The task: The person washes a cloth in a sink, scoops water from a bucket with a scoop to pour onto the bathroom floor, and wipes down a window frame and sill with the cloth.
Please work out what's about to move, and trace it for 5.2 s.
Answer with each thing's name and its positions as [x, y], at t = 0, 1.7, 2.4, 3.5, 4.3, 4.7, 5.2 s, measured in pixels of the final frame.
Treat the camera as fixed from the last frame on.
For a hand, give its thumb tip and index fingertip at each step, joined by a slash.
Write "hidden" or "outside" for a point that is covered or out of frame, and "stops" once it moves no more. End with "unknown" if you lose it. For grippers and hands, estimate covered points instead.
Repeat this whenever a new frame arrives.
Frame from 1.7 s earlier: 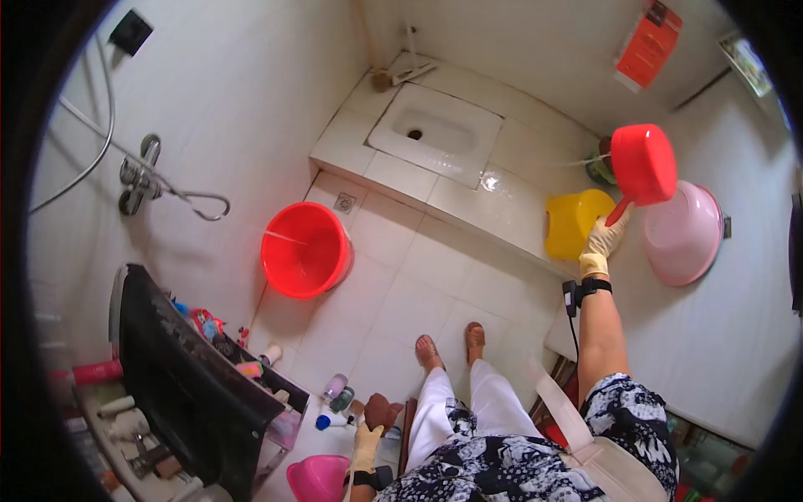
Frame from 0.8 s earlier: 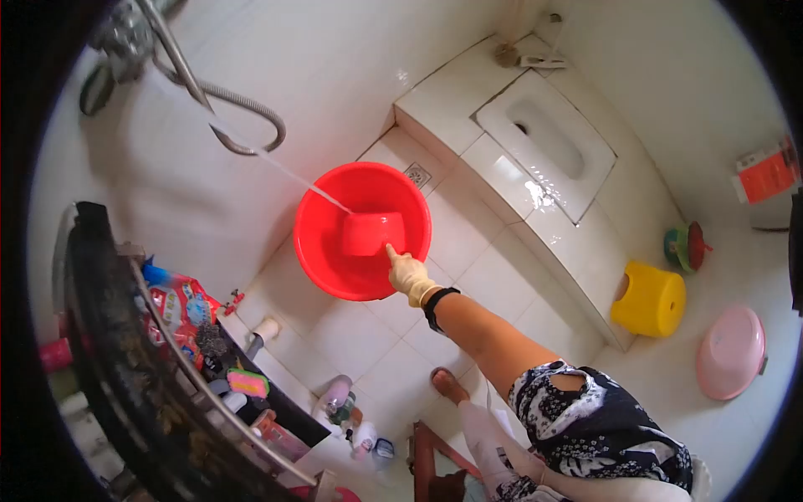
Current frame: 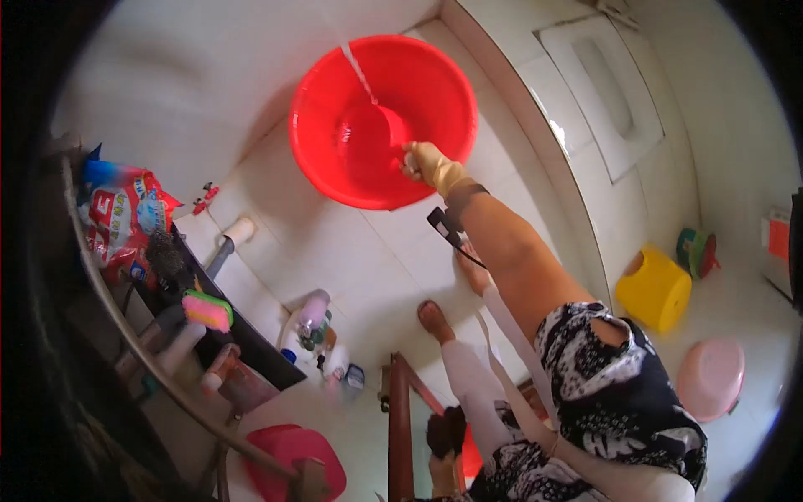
red plastic water scoop: [374, 138] [580, 445] [533, 501] [534, 392] [596, 382] [588, 404] [609, 335]
brown cleaning cloth: [445, 432] [441, 482] hidden outside outside outside outside
left hand: [421, 427]/[412, 417] [443, 492]/[432, 483] outside/[436, 494] outside outside outside outside
right hand: [401, 144]/[400, 151] [584, 467]/[577, 463] outside/[539, 499] [512, 403]/[519, 397] [593, 399]/[598, 385] [598, 415]/[591, 409] [627, 372]/[613, 363]

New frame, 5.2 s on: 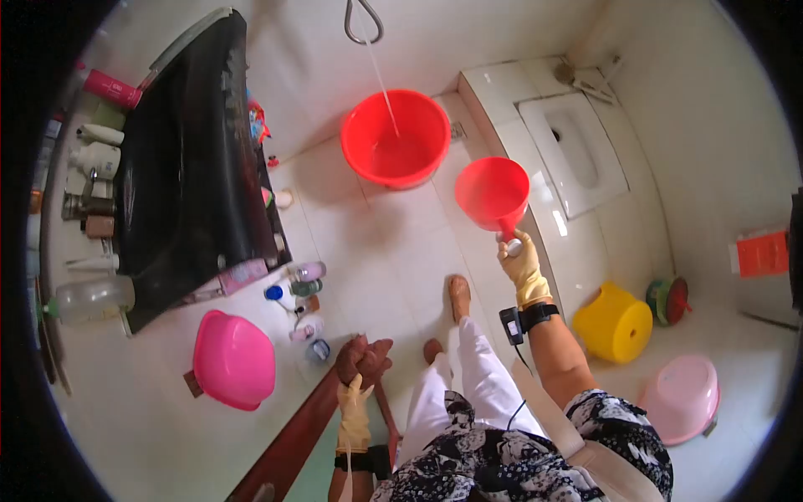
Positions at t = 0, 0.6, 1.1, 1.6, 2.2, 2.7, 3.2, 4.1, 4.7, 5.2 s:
red plastic water scoop: [493, 195] [461, 151] [497, 193] [516, 212] [465, 230] [433, 246] [482, 225] [436, 275] [411, 280] [457, 230]
red plastic bucket: [395, 139] [395, 139] [396, 141] [390, 278] [377, 331] [372, 310] [382, 313] [407, 314] [395, 298] [393, 235]
brown cleaning cloth: [363, 360] [384, 213] [394, 182] [409, 311] [385, 334] [363, 305] [394, 349] [422, 335] [466, 301] [412, 274]
left hand: [359, 371]/[353, 359] [379, 216]/[372, 204] [383, 181]/[386, 176] [387, 309]/[389, 301] [363, 335]/[369, 335] [339, 308]/[347, 309] [372, 343]/[375, 337] [407, 328]/[408, 322] [461, 307]/[453, 298] [404, 266]/[388, 256]
right hand: [515, 226]/[506, 225] [491, 194]/[484, 195] [525, 232]/[515, 233] [547, 250]/[539, 254] [476, 288]/[471, 285] [453, 296]/[447, 293] [486, 284]/[480, 280] [442, 312]/[446, 300] [434, 310]/[435, 310] [441, 262]/[439, 261]

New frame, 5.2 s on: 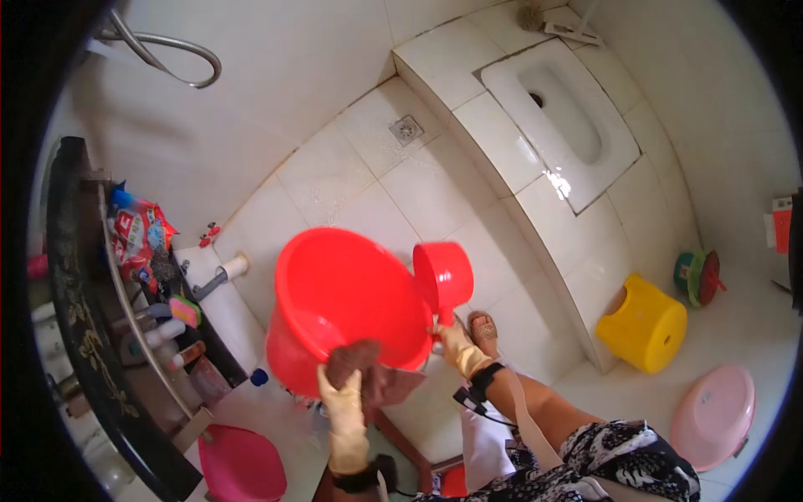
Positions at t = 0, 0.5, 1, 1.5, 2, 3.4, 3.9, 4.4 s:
red plastic water scoop: [443, 276] [530, 219] [537, 211] [347, 173] [349, 182] hidden hidden hidden
red plastic bucket: [348, 314] [324, 219] [328, 188] [335, 167] [335, 167] [335, 167] hidden hidden
brown cleaning cloth: [369, 374] [337, 297] [359, 260] [368, 327] [390, 440] [645, 283] [657, 181] hidden
left hand: [353, 367]/[333, 355] [314, 285]/[322, 282] [336, 240]/[345, 233] [365, 325]/[367, 323] [373, 410]/[376, 405] [652, 272]/[650, 263] [641, 132]/[635, 152] unknown
right hand: [428, 325]/[428, 322] [514, 293]/[514, 287] [546, 278]/[555, 269] [360, 209]/[366, 200] [357, 206]/[355, 211] [657, 275]/[634, 255] [696, 194]/[677, 188] [772, 138]/[756, 128]

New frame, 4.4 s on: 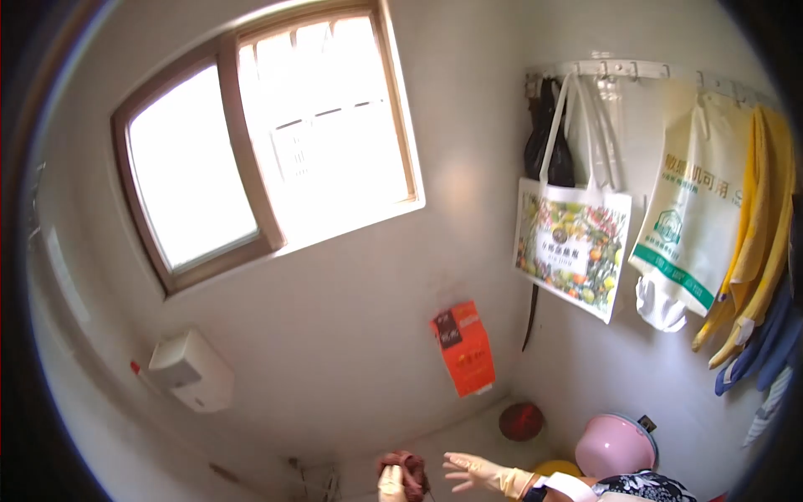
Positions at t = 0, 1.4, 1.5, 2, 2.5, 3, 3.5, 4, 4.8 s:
brown cleaning cloth: [403, 474] [467, 116] [432, 122] [402, 24] outside outside [205, 34] [328, 10] [415, 156]
left hand: [403, 467]/[411, 464] [298, 258]/[293, 231] [296, 261]/[293, 234] [292, 252]/[289, 238] stops
right hand: [454, 458]/[444, 460] [460, 145]/[462, 125] [424, 136]/[422, 116] [385, 33]/[380, 25] outside [328, 0]/outside [210, 41]/[199, 39] [318, 18]/outside [416, 169]/[410, 165]

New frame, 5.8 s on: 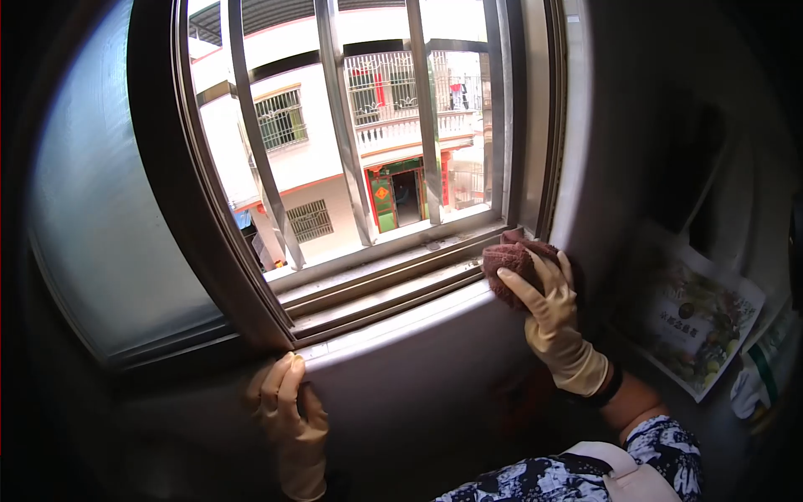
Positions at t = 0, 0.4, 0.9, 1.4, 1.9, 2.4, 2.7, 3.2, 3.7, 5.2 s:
brown cleaning cloth: [521, 267] [402, 339] [637, 271] [500, 328] [312, 447] [374, 353] [437, 360] [392, 274] [497, 242] [480, 241]
left hand: [299, 381]/[298, 361] [300, 378]/[302, 363] [311, 384]/[306, 360] [477, 409]/[439, 364] [269, 432]/[247, 405] [398, 353]/[384, 325] [397, 337]/[396, 305] [380, 287]/[370, 248] [498, 253]/[500, 226] [490, 179]/[470, 169]
right hand: [540, 291]/[514, 260] [400, 383]/[361, 378] [631, 285]/[638, 261] [517, 376]/[498, 330] [552, 347]/[537, 311] [612, 261]/[607, 242] [608, 252]/[605, 237] [605, 256]/[602, 241] [599, 258]/[596, 248] [594, 260]/[592, 247]

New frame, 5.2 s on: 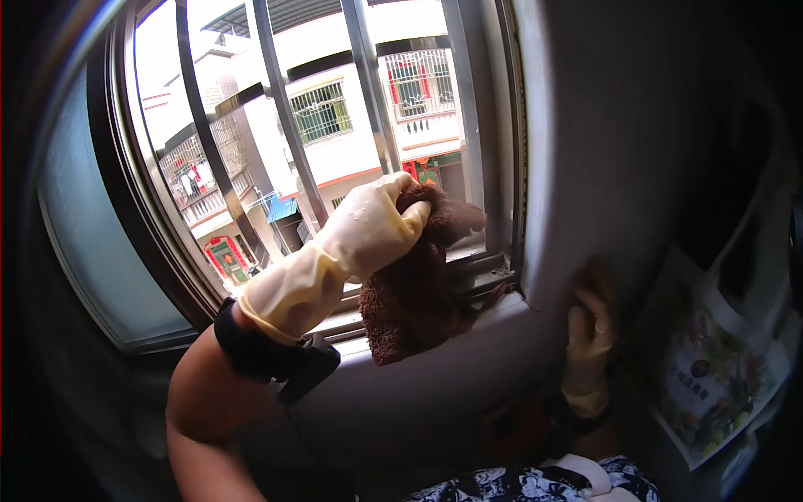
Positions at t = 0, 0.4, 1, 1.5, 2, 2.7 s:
brown cleaning cloth: [418, 276] [448, 294] [433, 263] [453, 297] [449, 299] [450, 303]
left hand: [429, 204]/[417, 190] [475, 277]/[502, 259] [451, 205]/[463, 195] [472, 270]/[497, 257] [478, 264]/[506, 250] [468, 266]/[498, 266]
right hand: [579, 302]/[577, 287] [570, 308]/[571, 293] [569, 311]/[569, 297] [561, 314]/[561, 297] [561, 318]/[559, 302] [559, 320]/[558, 304]

